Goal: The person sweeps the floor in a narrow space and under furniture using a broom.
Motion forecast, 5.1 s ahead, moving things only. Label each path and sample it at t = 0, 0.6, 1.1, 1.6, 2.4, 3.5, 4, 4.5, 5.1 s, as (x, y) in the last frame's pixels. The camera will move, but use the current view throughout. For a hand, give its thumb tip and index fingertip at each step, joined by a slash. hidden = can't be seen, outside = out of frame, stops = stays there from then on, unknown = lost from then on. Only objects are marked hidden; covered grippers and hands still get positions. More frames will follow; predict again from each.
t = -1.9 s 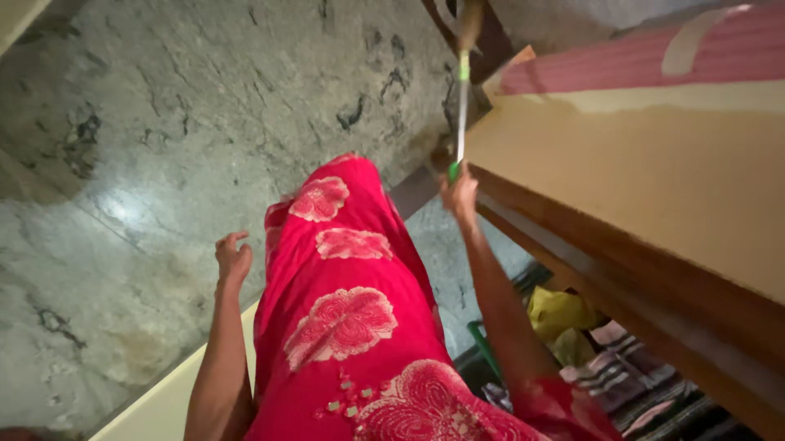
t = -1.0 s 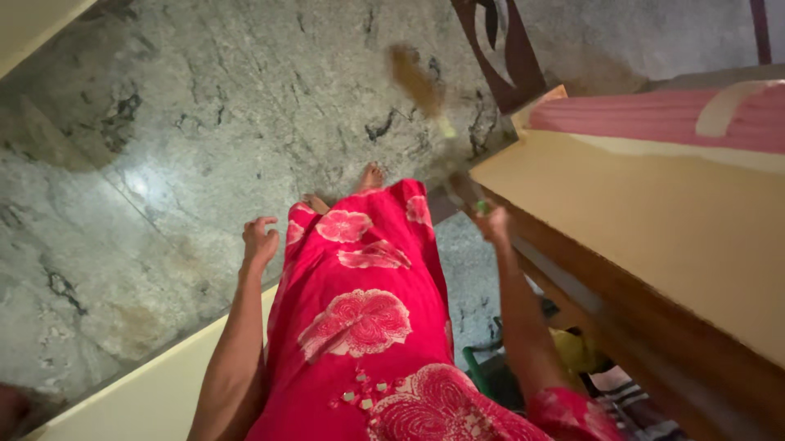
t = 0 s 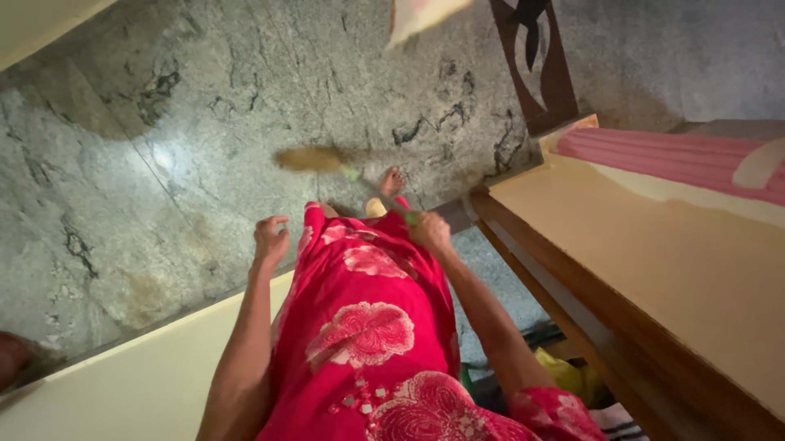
grass broom with metal shaft and green grip: (356, 178) (526, 110) (303, 143) (454, 80) (253, 128) (462, 70) (228, 102) outside outside
left hand: (286, 227)/(287, 215) (307, 211)/(310, 200) (300, 188)/(303, 176) (278, 170)/(281, 158) (275, 152)/(276, 140) (275, 167)/(275, 156) (278, 169)/(276, 155) (263, 187)/(260, 175) (267, 160)/(266, 148)
right hand: (406, 221)/(415, 214) (493, 186)/(508, 187) (369, 199)/(371, 191) (477, 150)/(490, 157) (332, 168)/(330, 157) (441, 109)/(444, 121) (320, 148)/(324, 137) (362, 43)/(369, 51) (402, 9)/(403, 18)

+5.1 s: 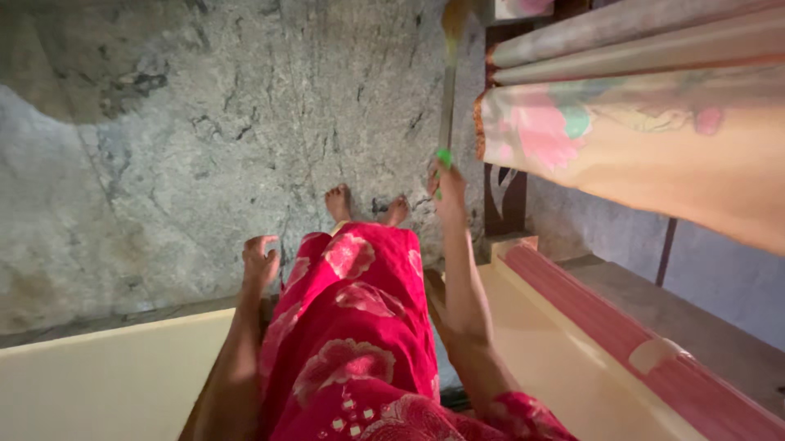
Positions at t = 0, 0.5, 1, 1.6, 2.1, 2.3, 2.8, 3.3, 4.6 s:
grass broom with metal shaft and green grip: (449, 83) (421, 102) (268, 170) (475, 160) (409, 215) (309, 254) (351, 203) (504, 242) (470, 242)
left hand: (274, 248)/(276, 235) (261, 258)/(264, 245) (264, 255)/(266, 239) (309, 273)/(313, 259) (327, 318)/(321, 319) (323, 330)/(320, 321) (322, 351)/(320, 339) (314, 350)/(313, 337) (346, 320)/(348, 306)
right hand: (438, 161)/(437, 166) (370, 159)/(370, 166) (327, 220)/(336, 205) (468, 203)/(468, 214) (408, 306)/(413, 294) (364, 318)/(378, 294) (381, 243)/(390, 238) (495, 253)/(495, 259) (432, 311)/(438, 305)

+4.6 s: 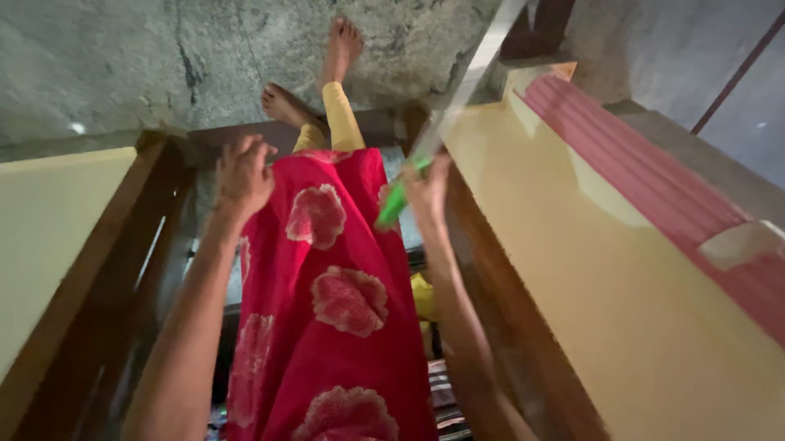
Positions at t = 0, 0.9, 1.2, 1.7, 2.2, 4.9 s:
grass broom with metal shaft and green grip: (493, 43) (489, 73) (555, 97) (235, 96) (422, 105) outside
left hand: (270, 174)/(273, 152) (258, 184)/(260, 164) (242, 190)/(247, 170) (202, 168)/(185, 147) (225, 172)/(205, 150) outside
right hand: (412, 165)/(422, 157) (473, 123)/(474, 126) (519, 131)/(521, 142) (285, 237)/(292, 217) (438, 195)/(425, 190) outside

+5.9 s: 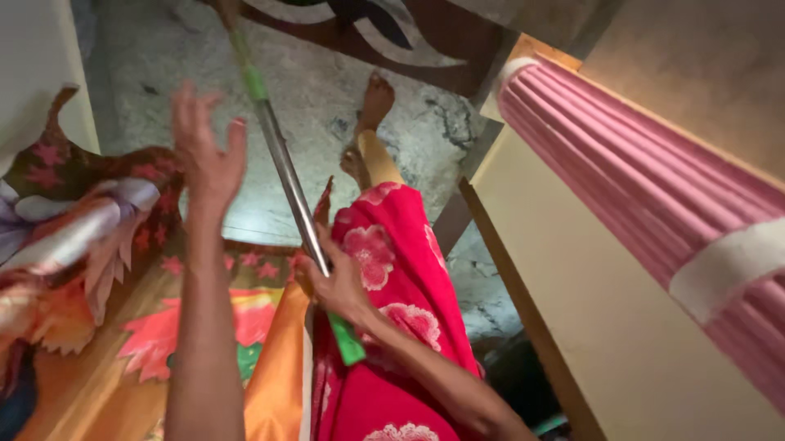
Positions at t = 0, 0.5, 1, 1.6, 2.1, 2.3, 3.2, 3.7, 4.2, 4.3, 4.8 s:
grass broom with metal shaft and green grip: (264, 113) (304, 48) (196, 74) (209, 82) (400, 109) (359, 102) (477, 140) (433, 146) (434, 228) (400, 277) (466, 175)
orange printed curtain: (135, 306) (130, 256) (78, 248) (53, 260) (50, 238) (60, 230) (82, 220) (81, 219) (81, 219) (77, 221) (23, 235)
left hand: (239, 123)/(221, 100) (102, 98)/outside (76, 128)/outside (148, 129)/(49, 92) (162, 120)/(59, 70) (183, 115)/(78, 73) (176, 122)/(68, 82) (169, 117)/(69, 76) (177, 131)/(74, 88) (177, 135)/(76, 87) (146, 146)/(28, 115)
right hand: (309, 254)/(320, 224) (330, 91)/(331, 87) (255, 172)/(268, 144) (266, 201)/(280, 168) (395, 205)/(403, 187) (357, 213)/(377, 182) (447, 208)/(461, 186) (442, 230)/(457, 214) (426, 350)/(426, 342) (411, 364)/(400, 368) (475, 238)/(465, 250)

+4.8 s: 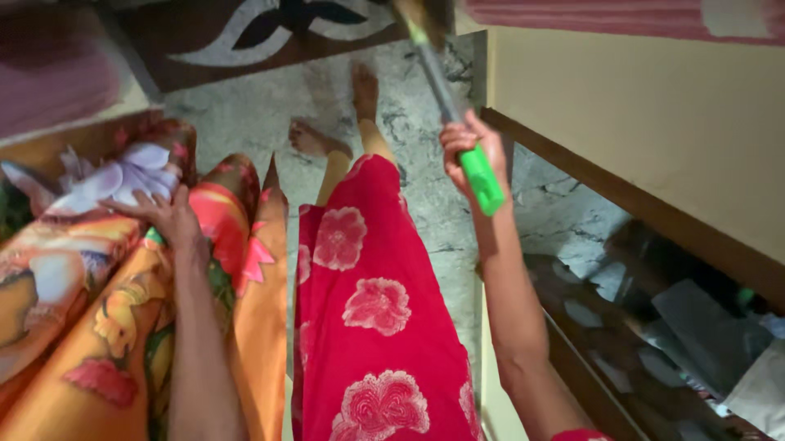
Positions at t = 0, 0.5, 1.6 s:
grass broom with metal shaft and green grip: (428, 61) (565, 19) (491, 127)
orange printed curtain: (141, 288) (142, 292) (148, 306)
left hand: (188, 189)/(106, 201) (199, 196)/(118, 207) (212, 203)/(140, 208)
right hand: (472, 115)/(468, 131) (590, 130)/(546, 109) (485, 209)/(483, 212)

